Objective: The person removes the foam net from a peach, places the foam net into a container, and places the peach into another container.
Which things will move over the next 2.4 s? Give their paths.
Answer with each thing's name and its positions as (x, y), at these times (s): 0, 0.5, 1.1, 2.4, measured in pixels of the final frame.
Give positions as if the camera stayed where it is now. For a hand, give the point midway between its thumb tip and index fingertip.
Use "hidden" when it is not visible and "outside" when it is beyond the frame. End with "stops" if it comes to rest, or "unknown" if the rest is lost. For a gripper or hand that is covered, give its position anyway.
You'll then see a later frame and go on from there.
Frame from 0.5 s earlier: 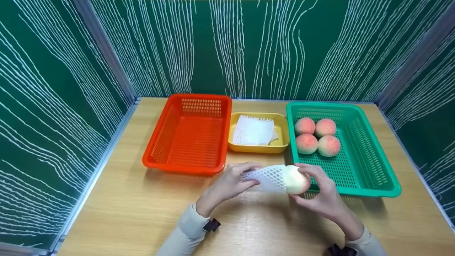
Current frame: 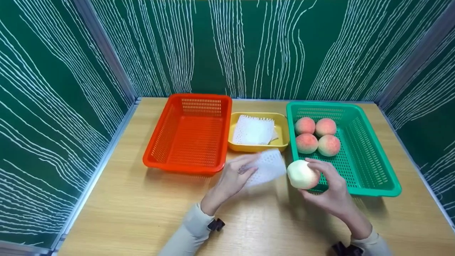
white foam net: (264, 168) (263, 135) (268, 125) (269, 130)
pale yellow-pink peach: (303, 174) (305, 170) (308, 170) (333, 130)
left hand: (267, 159) (265, 135) (275, 124) (275, 139)
right hand: (313, 177) (313, 172) (317, 173) (342, 132)

